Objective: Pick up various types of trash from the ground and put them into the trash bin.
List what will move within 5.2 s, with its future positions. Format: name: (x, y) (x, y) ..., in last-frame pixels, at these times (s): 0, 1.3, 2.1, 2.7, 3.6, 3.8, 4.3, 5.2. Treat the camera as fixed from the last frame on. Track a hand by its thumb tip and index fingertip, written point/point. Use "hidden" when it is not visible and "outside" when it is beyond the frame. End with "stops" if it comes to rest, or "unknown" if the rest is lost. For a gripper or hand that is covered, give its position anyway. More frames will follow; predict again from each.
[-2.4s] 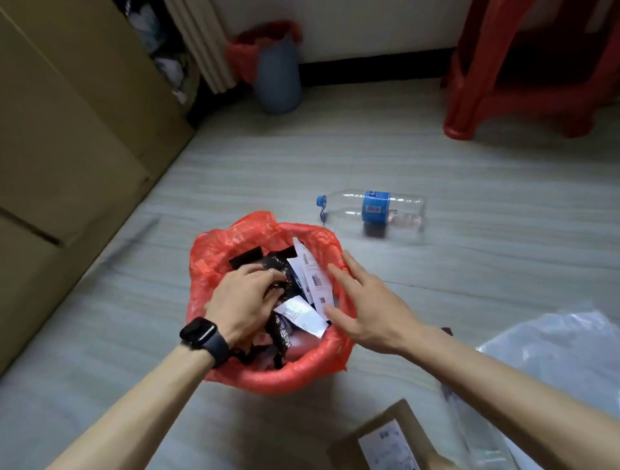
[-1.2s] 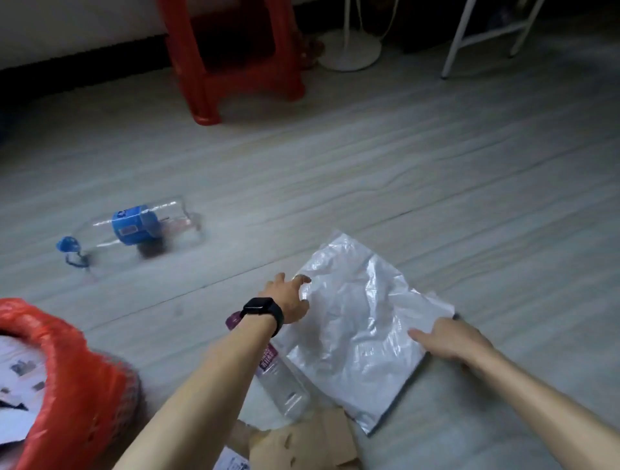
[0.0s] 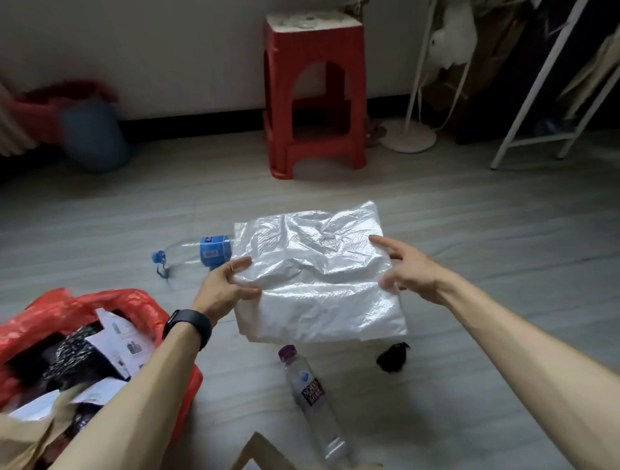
white plastic bag: (318, 274) (328, 288) (324, 293) (323, 296) (322, 290) (313, 307) (306, 302) (325, 302)
left hand: (261, 294)/(251, 262) (264, 268)/(259, 262) (268, 288)/(270, 280) (251, 285)/(256, 280) (239, 275)/(256, 282) (258, 285)/(256, 285) (286, 261)/(293, 236) (305, 264)/(309, 244)
right hand: (389, 287)/(367, 240) (390, 251)/(398, 249) (369, 293)/(359, 288) (384, 282)/(376, 274) (397, 287)/(380, 282) (389, 314)/(364, 308) (320, 319)/(321, 284) (322, 280)/(323, 275)

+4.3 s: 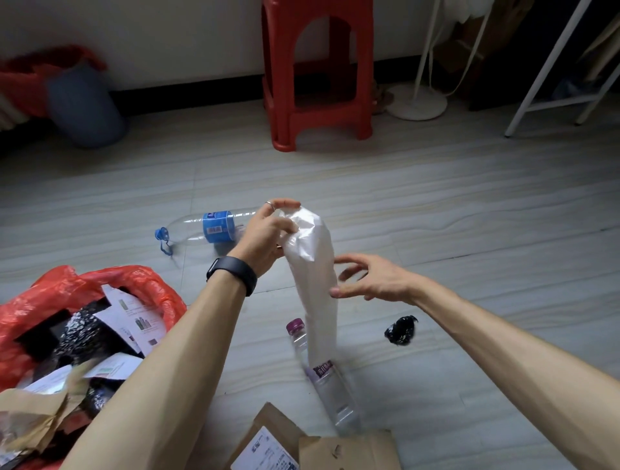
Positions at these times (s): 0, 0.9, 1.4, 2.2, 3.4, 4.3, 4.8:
white plastic bag: (315, 276) (335, 275) (236, 240) (75, 360) (76, 353) stops
crumpled black plastic scrap: (401, 330) (401, 330) (401, 330) hidden hidden (403, 327) (411, 365)
left hand: (294, 234)/(300, 208) (314, 236)/(317, 215) (228, 230)/(215, 204) (126, 408)/(109, 327) (131, 277)/(141, 257) (370, 364)/(367, 333) (361, 362)/(361, 341)
right hand: (329, 293)/(329, 258) (331, 253)/(332, 249) (257, 232)/(261, 217) (120, 367)/(101, 323) (163, 304)/(159, 297) (406, 341)/(394, 319) (420, 363)/(412, 359)

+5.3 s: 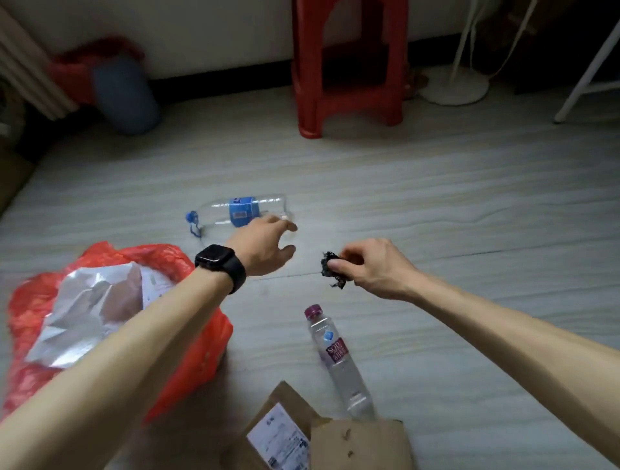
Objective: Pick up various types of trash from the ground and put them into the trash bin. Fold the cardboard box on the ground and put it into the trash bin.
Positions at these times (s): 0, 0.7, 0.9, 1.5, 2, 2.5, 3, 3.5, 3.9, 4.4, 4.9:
white plastic bag: (85, 310) (114, 319) (119, 327) (115, 334) (118, 330) (94, 332) stops
crumpled black plastic scrap: (334, 269) hidden hidden hidden (165, 325) stops
flattened cardboard box with white label: (273, 434) (273, 434) (273, 434) (273, 434) (273, 434) (273, 434) (275, 458) (272, 457) (255, 371) hidden hidden
flattened cardboard box with purple-edged label: (360, 448) (360, 448) (360, 448) (360, 448) (360, 448) (360, 448) outside outside (381, 369) hidden hidden
left hand: (294, 245)/(295, 226) (118, 349)/(112, 299) (137, 359)/(129, 329) (113, 351)/(94, 296) (121, 335)/(99, 305) (297, 354)/(302, 326) (294, 418)/(295, 390) (297, 418)/(298, 400) (263, 318)/(271, 308) unknown
right hand: (329, 262)/(349, 274) (129, 311)/(110, 286) (139, 337)/(125, 302) (136, 340)/(147, 314) (145, 310)/(145, 288) (306, 337)/(311, 322) outside/(369, 410) (381, 457)/(379, 440) (402, 316)/(404, 307) unknown

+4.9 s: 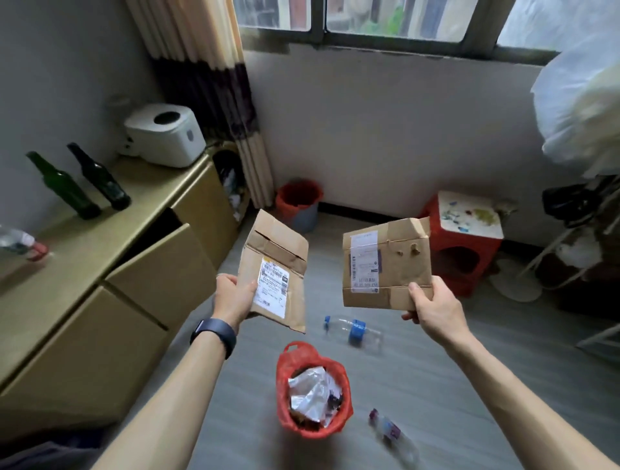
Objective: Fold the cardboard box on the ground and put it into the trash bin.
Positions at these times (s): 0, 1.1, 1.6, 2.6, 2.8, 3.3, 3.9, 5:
flattened cardboard box with white label: (274, 274) (267, 154) (268, 162) (268, 180) (268, 181) (275, 179) (288, 177) (300, 197)
flattened cardboard box with purple-edged label: (387, 265) (318, 135) (304, 141) (302, 183) (297, 189) (296, 174) (296, 174) hidden
left hand: (253, 282)/(241, 282) (254, 150)/(247, 156) (258, 158)/(252, 161) (261, 178)/(258, 175) (260, 179)/(257, 177) (263, 174)/(260, 173) (274, 174)/(270, 178) (285, 196)/(281, 193)
right hand: (412, 285)/(411, 290) (332, 143)/(334, 148) (319, 147)/(318, 148) (303, 191)/(312, 190) (297, 197)/(302, 200) (284, 169)/(287, 179) (299, 169)/(295, 162) (302, 188)/(307, 189)

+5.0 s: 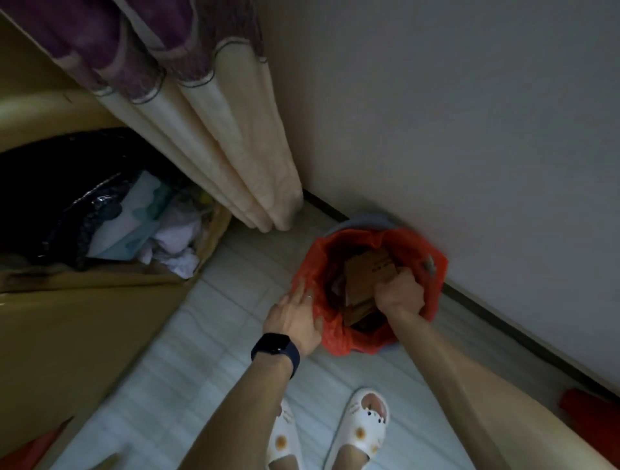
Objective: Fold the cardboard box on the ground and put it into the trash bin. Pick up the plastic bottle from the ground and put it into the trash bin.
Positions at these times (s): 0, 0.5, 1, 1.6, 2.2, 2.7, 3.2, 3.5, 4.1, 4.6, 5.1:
flattened cardboard box with white label: (366, 281) (357, 289) (372, 295) stops
large clear bottle with blue label: outside outside outside outside outside outside outside outside outside outside (339, 418)
left hand: (320, 312)/(312, 279) (306, 322)/(308, 280) (352, 356)/(360, 315) outside outside outside outside outside outside outside outside/(319, 370)
right hand: (382, 278)/(395, 275) (352, 272)/(368, 268) (424, 335)/(416, 322) outside outside outside outside outside unknown

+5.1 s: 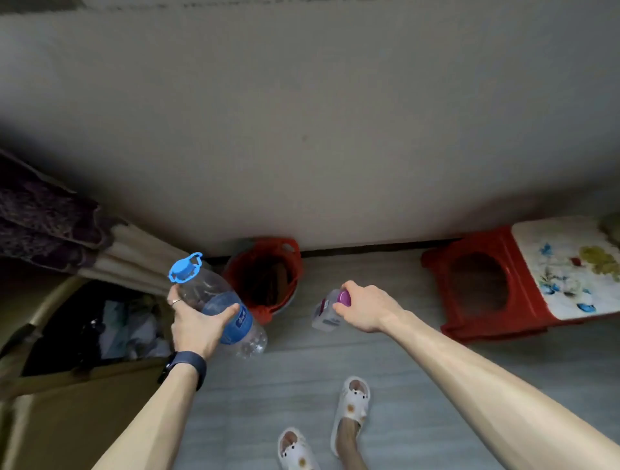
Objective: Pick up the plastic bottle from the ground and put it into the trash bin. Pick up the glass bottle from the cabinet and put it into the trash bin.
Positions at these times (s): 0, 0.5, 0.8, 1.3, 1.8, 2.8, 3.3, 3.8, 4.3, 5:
large clear bottle with blue label: (223, 310) (209, 277) (233, 278) (237, 281) (233, 282) (231, 280) hidden hidden hidden hidden
small clear bottle with purple cap: (330, 309) (292, 260) (271, 254) (263, 256) (245, 264) (236, 294) hidden hidden hidden hidden
left hand: (237, 304)/(180, 285) (219, 268)/(167, 269) (240, 273)/(202, 270) (248, 287)/(219, 271) (239, 284)/(224, 269) (228, 298)/(229, 289) (80, 361)/(77, 338) unknown
right hand: (338, 302)/(346, 293) (299, 257)/(311, 253) (279, 254)/(290, 250) (269, 259)/(276, 246) (250, 264)/(261, 259) (266, 287)/(263, 282) (109, 324)/(106, 324) unknown

